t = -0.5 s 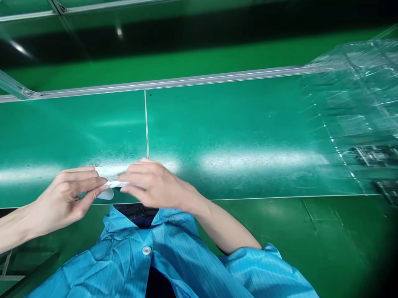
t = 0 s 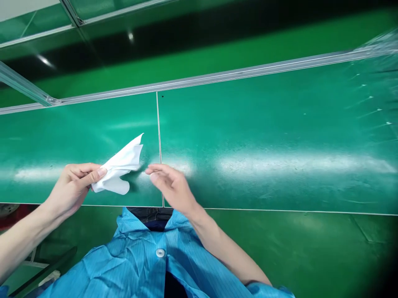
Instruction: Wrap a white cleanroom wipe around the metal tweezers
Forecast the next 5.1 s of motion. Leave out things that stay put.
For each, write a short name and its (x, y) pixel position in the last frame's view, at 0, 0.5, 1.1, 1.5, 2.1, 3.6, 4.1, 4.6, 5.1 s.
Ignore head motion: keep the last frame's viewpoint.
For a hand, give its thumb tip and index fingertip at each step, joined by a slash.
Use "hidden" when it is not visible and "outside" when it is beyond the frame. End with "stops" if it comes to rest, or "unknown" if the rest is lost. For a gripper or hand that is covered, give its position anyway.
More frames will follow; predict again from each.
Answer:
white cleanroom wipe: (119, 166) (124, 168) (137, 172) (134, 179) (130, 203) (132, 215) (131, 214) (137, 227) (146, 232)
left hand: (107, 171)/(107, 174) (108, 168)/(108, 171) (122, 167)/(121, 173) (129, 187)/(122, 198) (134, 204)/(128, 209) (124, 230)/(126, 224) (119, 226)/(121, 226) (118, 233)/(118, 243) unknown
right hand: (150, 172)/(148, 166) (120, 189)/(122, 199) (137, 182)/(142, 203) (135, 165)/(141, 192) (135, 214)/(128, 194) (133, 201)/(136, 205) (132, 200)/(139, 203) (126, 210)/(139, 219) (122, 233)/(132, 245)

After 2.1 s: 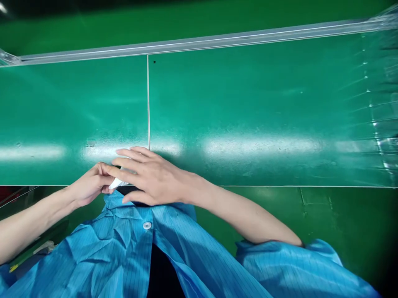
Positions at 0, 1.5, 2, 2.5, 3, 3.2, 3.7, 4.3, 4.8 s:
white cleanroom wipe: (118, 182) (120, 193) (118, 193) (125, 204) (134, 208) (130, 190) (123, 163) (132, 196) (113, 176)
left hand: (122, 182)/(117, 188) (112, 207)/(114, 202) (106, 204)/(108, 205) (105, 211)/(105, 220) unknown
right hand: (123, 192)/(115, 173) (121, 180)/(125, 183) (119, 180)/(127, 181) (114, 188)/(128, 196) (110, 210)/(120, 220) (118, 196)/(116, 206) (108, 190)/(105, 181) (104, 179)/(123, 187) (123, 173)/(125, 178)

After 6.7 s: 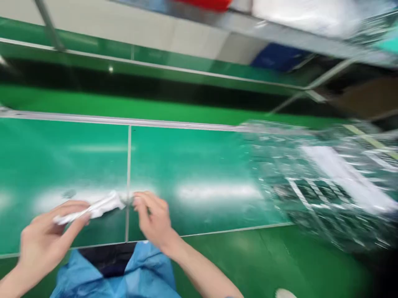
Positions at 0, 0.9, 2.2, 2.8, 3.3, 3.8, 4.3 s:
white cleanroom wipe: (93, 209) (89, 219) (92, 244) (90, 239) (84, 251) (86, 253) (88, 255)
left hand: (85, 217)/(83, 216) (73, 225)/(80, 208) (89, 247)/(75, 269) (65, 262)/(82, 241) (72, 266)/(61, 276) (76, 262)/(61, 275) (72, 266)/(91, 243)
right hand: (132, 204)/(124, 208) (100, 219)/(108, 230) (94, 241)/(91, 248) (85, 232)/(91, 237) (86, 239)/(93, 247) (78, 279)/(78, 264) (85, 240)/(98, 257)

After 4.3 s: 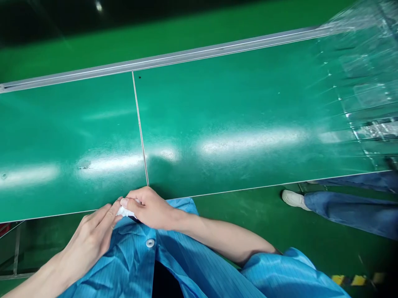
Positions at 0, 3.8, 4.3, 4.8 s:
white cleanroom wipe: (125, 212) (135, 132) (131, 130) (132, 131)
left hand: (115, 219)/(125, 203) (136, 134)/(139, 138) (134, 125)/(137, 127) (132, 126)/(137, 125)
right hand: (120, 201)/(135, 213) (150, 110)/(146, 120) (136, 111)/(133, 110) (137, 105)/(138, 116)

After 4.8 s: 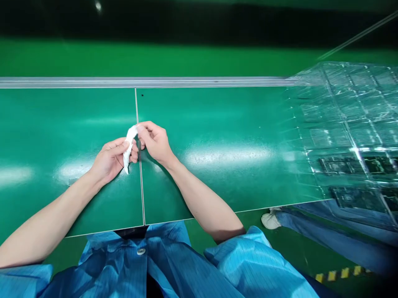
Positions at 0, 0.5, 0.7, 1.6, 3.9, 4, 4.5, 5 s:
white cleanroom wipe: (129, 147) (109, 130) (106, 130) (101, 130) hidden hidden hidden (121, 156)
left hand: (129, 141)/(134, 141) (109, 128)/(111, 125) (104, 126)/(106, 123) (104, 127)/(99, 125) unknown
right hand: (137, 123)/(136, 132) (117, 152)/(124, 157) (120, 150)/(125, 157) (128, 140)/(132, 150) unknown

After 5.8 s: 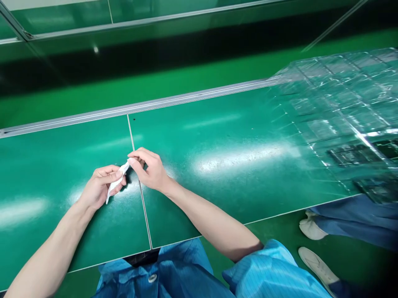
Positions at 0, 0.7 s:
right hand: (129, 158)/(127, 161) (128, 167)/(131, 172)

